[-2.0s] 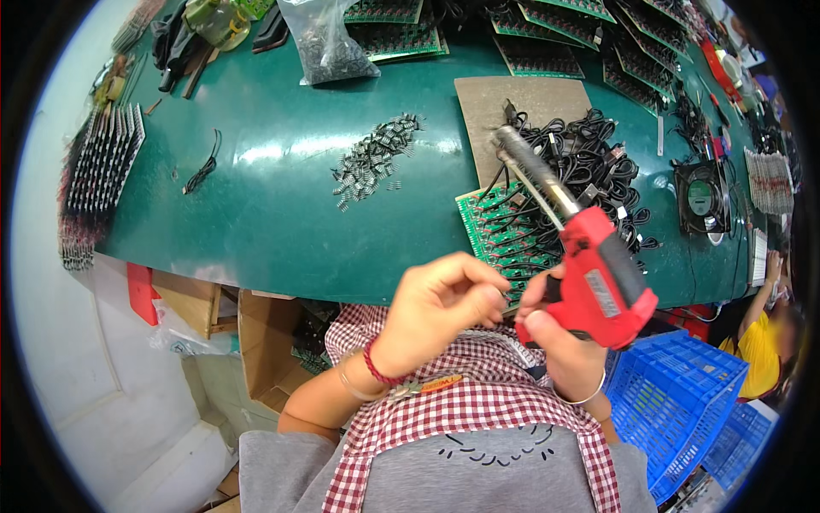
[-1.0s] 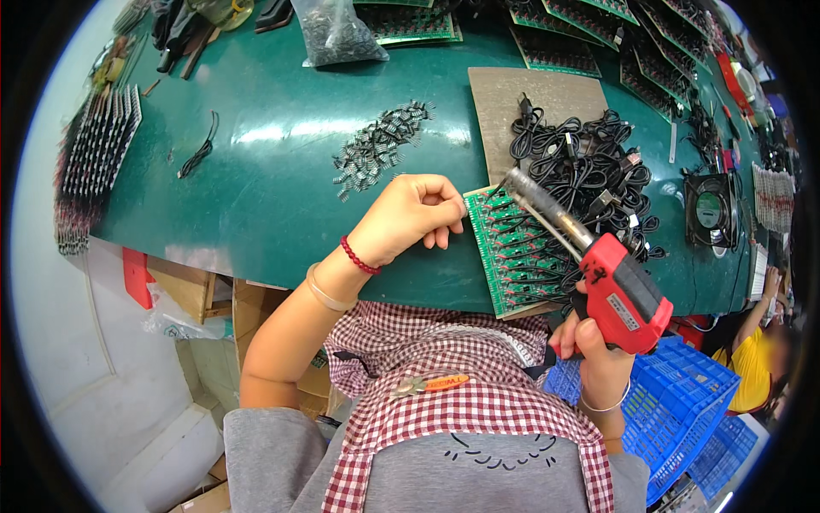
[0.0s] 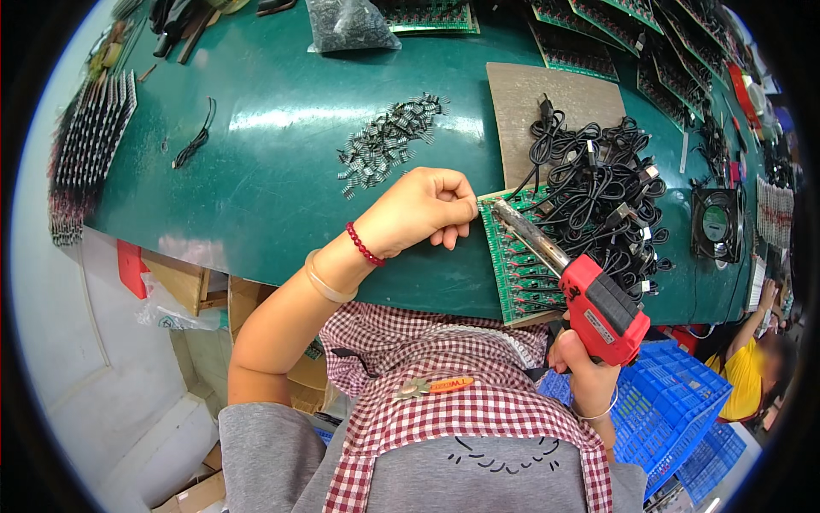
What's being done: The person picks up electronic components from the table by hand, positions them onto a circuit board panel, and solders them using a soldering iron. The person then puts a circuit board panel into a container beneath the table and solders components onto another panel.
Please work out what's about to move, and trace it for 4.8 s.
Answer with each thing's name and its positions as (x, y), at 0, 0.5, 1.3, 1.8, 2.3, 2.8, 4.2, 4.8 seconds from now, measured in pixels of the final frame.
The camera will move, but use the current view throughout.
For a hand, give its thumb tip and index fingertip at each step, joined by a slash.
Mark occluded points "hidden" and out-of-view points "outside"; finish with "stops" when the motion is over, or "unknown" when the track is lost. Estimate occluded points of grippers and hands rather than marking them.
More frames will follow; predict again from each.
red soldering gun: (588, 290) (587, 290) (589, 293) (597, 299) (591, 298) (605, 301) (593, 285) (598, 297)
small black electronic component: hidden hidden hidden hidden hidden hidden (534, 334) (479, 224)
right hand: (562, 336)/(570, 316) (566, 333)/(566, 328) (566, 336)/(570, 328) (569, 340)/(575, 326) (566, 338)/(567, 338) (573, 341)/(578, 323) (538, 340)/(547, 318) (567, 343)/(574, 303)

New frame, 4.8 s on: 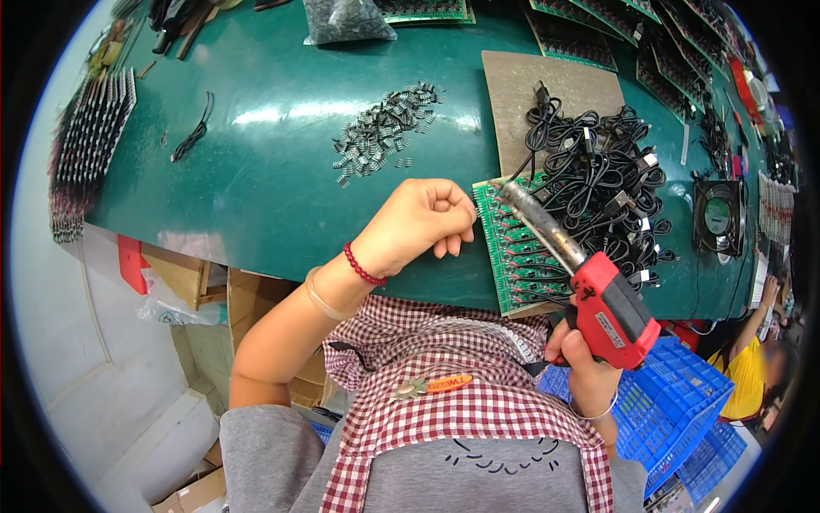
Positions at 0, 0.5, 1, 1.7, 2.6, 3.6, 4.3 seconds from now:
small black electronic component: hidden hidden hidden hidden hidden (544, 334) (521, 320)
left hand: (474, 214)/(470, 223) (475, 207)/(470, 215) (474, 208)/(470, 215) (473, 208)/(470, 214) (474, 210)/(469, 215) (533, 340)/(529, 328) (507, 308)/(508, 304)
right hand: (566, 334)/(574, 294) (564, 338)/(570, 311) (562, 335)/(561, 342) (563, 337)/(564, 330) (574, 342)/(580, 316) (542, 342)/(567, 292) (544, 336)/(558, 302)

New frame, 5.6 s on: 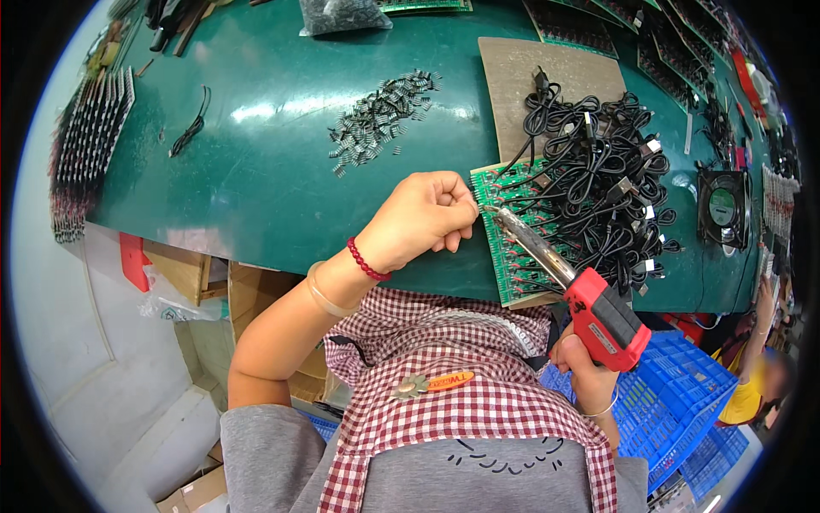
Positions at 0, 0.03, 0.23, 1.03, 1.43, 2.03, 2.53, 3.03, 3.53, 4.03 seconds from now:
red soldering gun: (591, 300) (591, 300) (592, 303) (596, 304) (600, 301) (621, 300) (596, 277) (605, 274) (591, 296) (600, 301)
small black electronic component: hidden hidden hidden hidden hidden hidden (537, 322) (534, 320) (485, 239) (481, 227)
right hand: (567, 339)/(566, 350) (566, 339)/(566, 350) (567, 339)/(566, 344) (564, 343)/(569, 328) (568, 342)/(576, 316) (588, 338)/(592, 311) (536, 334)/(557, 285) (534, 332)/(558, 283) (566, 335)/(565, 335) (568, 340)/(572, 321)

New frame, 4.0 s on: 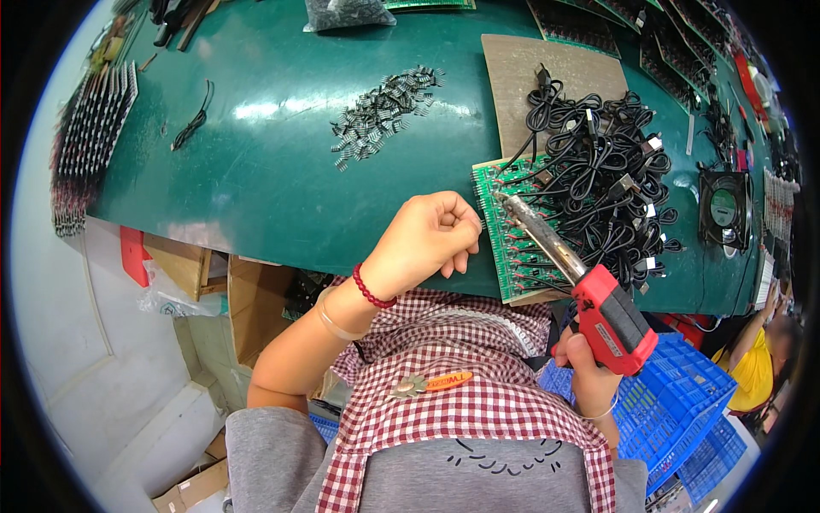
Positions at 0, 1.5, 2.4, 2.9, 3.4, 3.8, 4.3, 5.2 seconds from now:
red soldering gun: (601, 299) (591, 308) (592, 313) (592, 311) (594, 318) (614, 316) (634, 312) (610, 285)
right hand: (568, 337)/(573, 318) (572, 347)/(560, 350) (571, 349)/(559, 357) (572, 350)/(569, 320) (568, 356)/(562, 336) (590, 357)/(582, 321) (611, 355)/(602, 314) (542, 329)/(549, 323)

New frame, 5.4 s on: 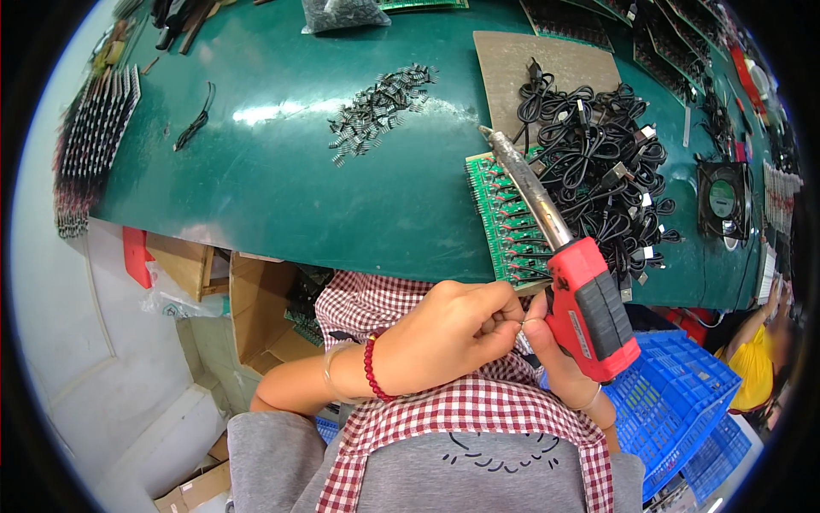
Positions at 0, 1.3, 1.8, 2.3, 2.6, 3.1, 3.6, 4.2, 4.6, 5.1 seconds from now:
red soldering gun: (580, 278) (589, 313) (585, 319) (588, 314) (586, 314) (586, 318) (596, 324) (594, 320) (611, 317) (584, 283)
small black electronic component: (521, 323) (480, 220) (481, 220) (481, 220) (482, 220) (482, 221) (483, 220) hidden hidden hidden
left hand: (516, 323)/(511, 320) (475, 226)/(469, 231) (473, 227)/(469, 231) (474, 227)/(470, 231) (473, 226)/(470, 231) (474, 226)/(468, 231) (476, 224)/(471, 231) (357, 143)/(341, 140) (351, 143)/(343, 145) (518, 325)/(515, 321)
right hand: (528, 324)/(537, 314) (560, 354)/(562, 328) (554, 355)/(558, 359) (558, 353)/(564, 322) (556, 353)/(558, 336) (557, 355)/(555, 362) (563, 362)/(563, 338) (561, 359)/(568, 325) (585, 357)/(582, 320) (526, 335)/(537, 306)

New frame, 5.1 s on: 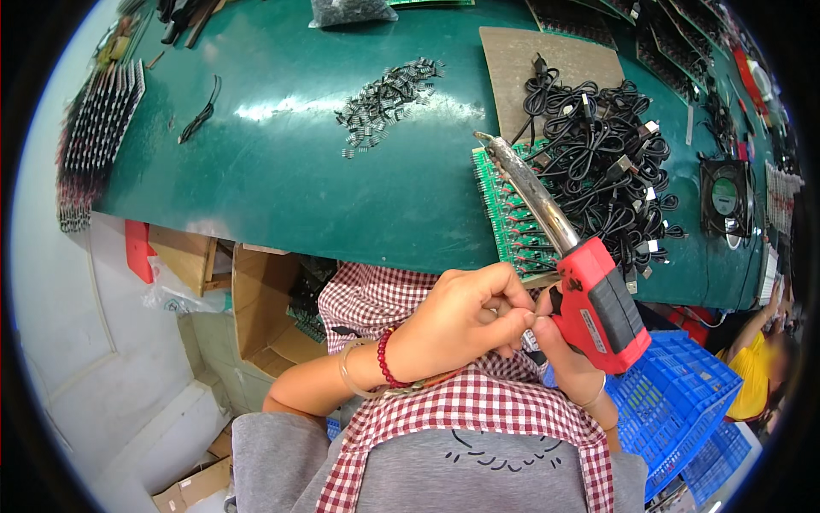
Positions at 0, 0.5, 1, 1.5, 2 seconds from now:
red soldering gun: (591, 277) (603, 275) (597, 319) (589, 323) (590, 321)
small black electronic component: (536, 314) (504, 273) (490, 228) stops
left hand: (525, 317)/(521, 313) (499, 275)/(498, 276) (485, 228)/(481, 234) stops
right hand: (532, 328)/(544, 299) (542, 321)/(553, 297) (571, 356)/(573, 328) (555, 361)/(560, 348) (557, 356)/(565, 341)

